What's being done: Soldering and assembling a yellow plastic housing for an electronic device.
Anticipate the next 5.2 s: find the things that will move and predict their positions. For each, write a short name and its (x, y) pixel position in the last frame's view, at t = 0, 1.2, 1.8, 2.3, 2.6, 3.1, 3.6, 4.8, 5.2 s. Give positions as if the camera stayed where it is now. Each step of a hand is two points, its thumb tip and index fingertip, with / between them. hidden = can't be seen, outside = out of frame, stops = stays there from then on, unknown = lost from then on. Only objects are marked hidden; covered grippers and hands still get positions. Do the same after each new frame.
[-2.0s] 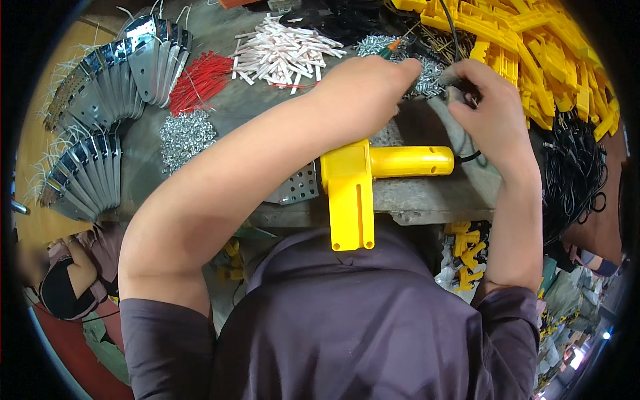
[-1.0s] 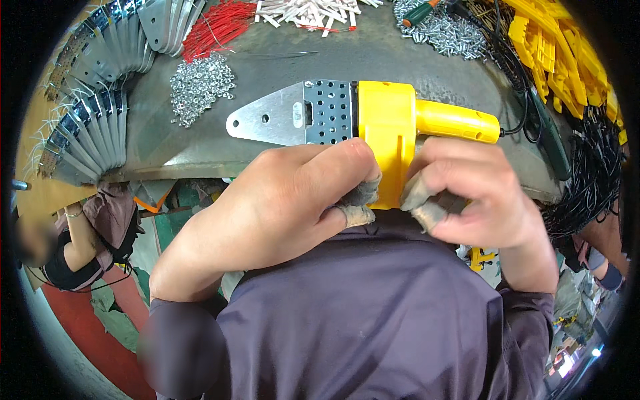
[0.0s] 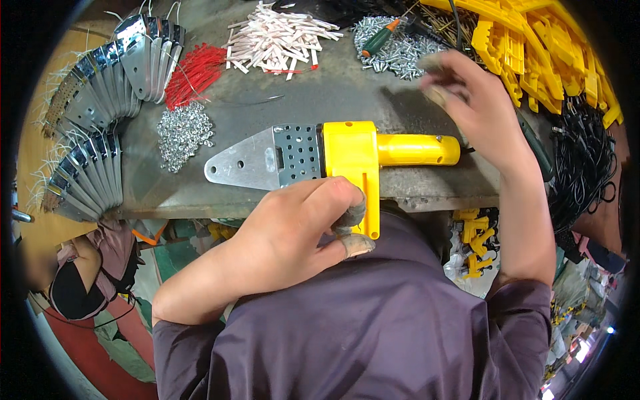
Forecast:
yellow pipe welding tool with metal plate and cord: (350, 155) (347, 155) (346, 154) (346, 154) (349, 155) (353, 156) (353, 153) (369, 159) (368, 156)
dark green electric screwdriver: (535, 146) (535, 146) (535, 146) (535, 146) (535, 146) (535, 146) (526, 131) (530, 141) (552, 142)
left hand: (351, 247)/(355, 203) (354, 62)/(364, 35) (365, 72)/(387, 47) (352, 78)/(372, 56) (331, 110)/(348, 82) (339, 236)/(379, 190) (351, 230)/(376, 188) (367, 231)/(384, 192) (370, 230)/(383, 190)
right hand: (432, 97)/(425, 63) (451, 169)/(451, 145) (445, 167)/(456, 130) (446, 169)/(457, 132) (445, 163)/(451, 131) (395, 161)/(405, 130) (519, 139)/(537, 113) (538, 182)/(534, 125) (592, 201)/(568, 127)

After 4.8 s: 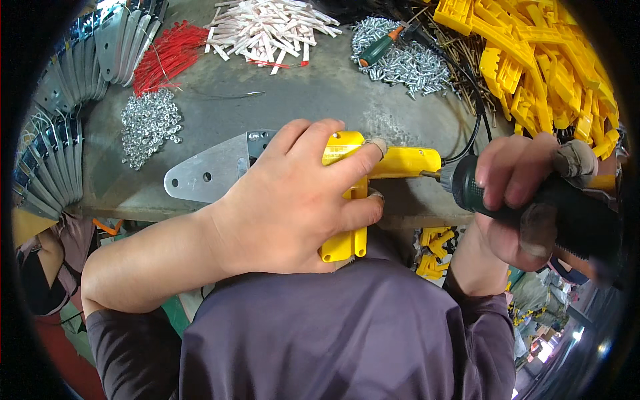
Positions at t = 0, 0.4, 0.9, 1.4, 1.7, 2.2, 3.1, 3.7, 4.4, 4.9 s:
yellow pipe welding tool with metal plate and cord: (347, 168) (346, 165) (348, 166) (367, 125) (366, 128) (372, 122) (382, 158) (370, 161) (356, 171) (356, 170)
dark green electric screwdriver: (535, 200) (553, 202) (539, 157) (495, 289) (440, 357) outside outside (558, 139) (493, 176) (496, 154)
left hand: (343, 248)/(364, 210) (346, 247)/(363, 207) (345, 246)/(364, 206) (352, 191)/(389, 151) (338, 191)/(395, 153) (354, 192)/(400, 154) (367, 248)/(397, 202) (366, 253)/(397, 219) (320, 198)/(331, 126) (317, 197)/(318, 123)
right hand: (531, 236)/(538, 179) (575, 260)/(572, 195) (570, 176)/(528, 117) (535, 363)/(566, 314) (525, 351)/(533, 289) (496, 351)/(448, 297) (475, 138)/(393, 7) unknown

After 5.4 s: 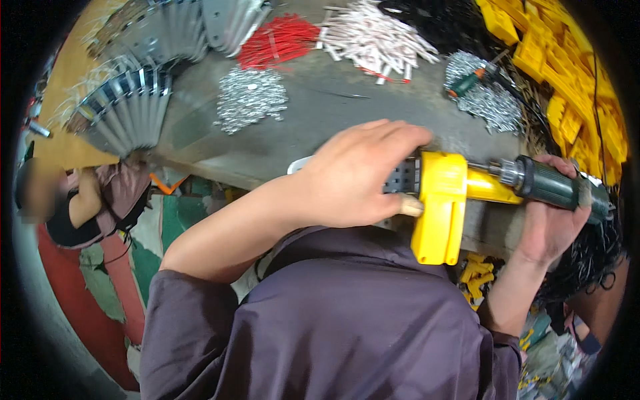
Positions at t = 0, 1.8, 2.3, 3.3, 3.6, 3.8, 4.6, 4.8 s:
dark green electric screwdriver: (548, 184) (542, 190) (537, 186) (543, 213) (534, 211) (536, 212) stops
left hand: (410, 201)/(425, 139) (382, 167)/(405, 114) (378, 167)/(392, 143) (290, 117)/(309, 91) (367, 187)/(389, 157) (366, 184)/(395, 149) (374, 195)/(380, 179) (380, 193)/(385, 179)
right hand: (586, 191)/(573, 166) (582, 202)/(573, 170) (583, 200)/(573, 168) (589, 233)/(579, 201) (581, 229)/(569, 199) (582, 234)/(568, 202) (581, 233)/(568, 201) (583, 240)/(572, 208)

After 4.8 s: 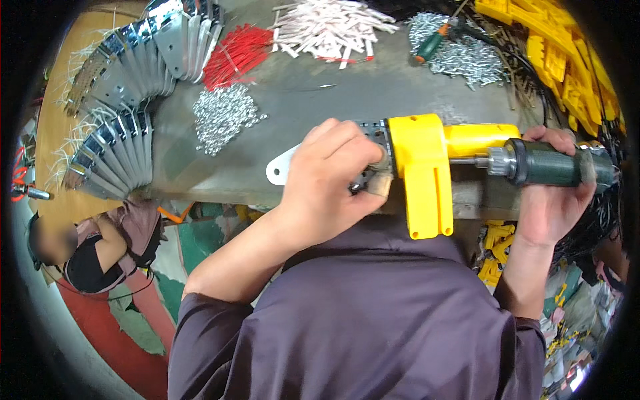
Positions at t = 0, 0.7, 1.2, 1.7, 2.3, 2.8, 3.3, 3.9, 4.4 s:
yellow pipe welding tool with metal plate and cord: (419, 152) (374, 151) (331, 104) (278, 57) (264, 60) (260, 71) (260, 71) (260, 71) (280, 60)
dark green electric screwdriver: (545, 165) (553, 114) hidden hidden hidden (486, 238) (486, 238) hidden hidden
green sticker sheet: hidden hidden (261, 215) (261, 215) (261, 215) (269, 217) (264, 220) (279, 214) (279, 214)
left hand: (368, 180)/(367, 165) (322, 185)/(321, 140) (266, 157)/(244, 139) (267, 156)/(230, 127) (238, 167)/(204, 166) (272, 222)/(225, 190) (263, 221)/(234, 198) (256, 220)/(218, 207) (289, 130)/(261, 96)
right hand: (596, 184)/(576, 151) (547, 111)/(550, 89) unknown

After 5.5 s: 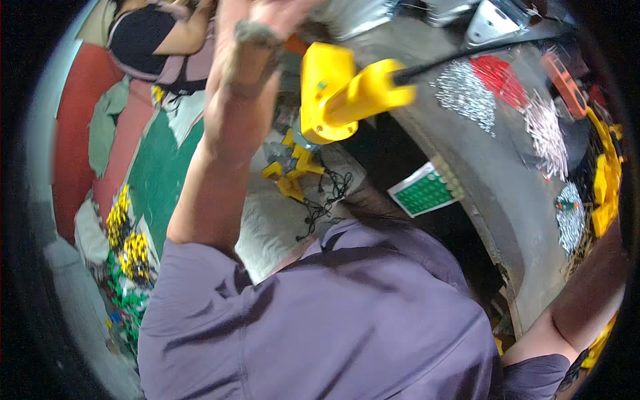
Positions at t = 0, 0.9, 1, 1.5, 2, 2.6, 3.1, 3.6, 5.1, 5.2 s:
yellow pipe welding tool with metal plate and cord: (332, 105) (276, 182) (287, 183) (287, 183) hidden hidden hidden hidden hidden hidden
metal heating plate with white wires: (495, 22) (495, 22) (495, 22) (476, 20) (565, 46) (492, 192) (496, 200) (503, 219) (511, 218) (511, 218)
black plastic spacer: hidden hidden hidden hidden hidden (572, 164) (562, 229) (525, 241) stops
left hand: (279, 65)/(281, 3) (273, 186)/(273, 178) (283, 186)/(283, 178) (395, 125)/(384, 99) (500, 100)/(483, 31) (497, 187)/(519, 161) (486, 218)/(525, 178) (484, 238)/(532, 202) (554, 167)/(558, 146) (541, 162)/(550, 138)

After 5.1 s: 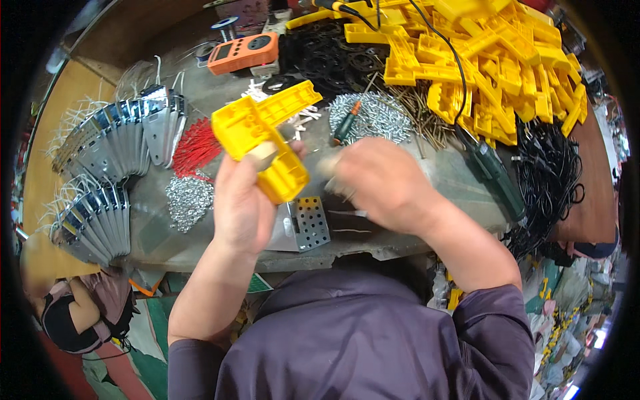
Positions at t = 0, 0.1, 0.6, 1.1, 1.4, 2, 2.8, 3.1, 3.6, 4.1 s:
metal heating plate with white wires: (293, 226) (293, 226) (293, 226) (293, 226) (293, 226) (293, 226) (293, 226) (311, 224) (311, 226) (318, 229)
yellow plastic housing half: (258, 135) (250, 142) (331, 204) (321, 216) (287, 172) (306, 170) (326, 150) (378, 208) (359, 199) (353, 198)
left hand: (266, 151)/(266, 121) (253, 168)/(252, 131) (315, 215)/(314, 179) (304, 228)/(299, 187) (269, 198)/(289, 187) (289, 193)/(311, 184) (313, 173)/(312, 151) (340, 243)/(315, 163) (330, 239)/(319, 178) (331, 247)/(324, 183)
right hand: (354, 178)/(342, 161) (398, 149)/(401, 130) (384, 190)/(364, 172) (357, 203)/(349, 194) (393, 112)/(393, 102) (359, 198)/(337, 174) (441, 127)/(374, 118) (418, 237)/(399, 181) (412, 218)/(385, 194) (403, 206)/(398, 177)

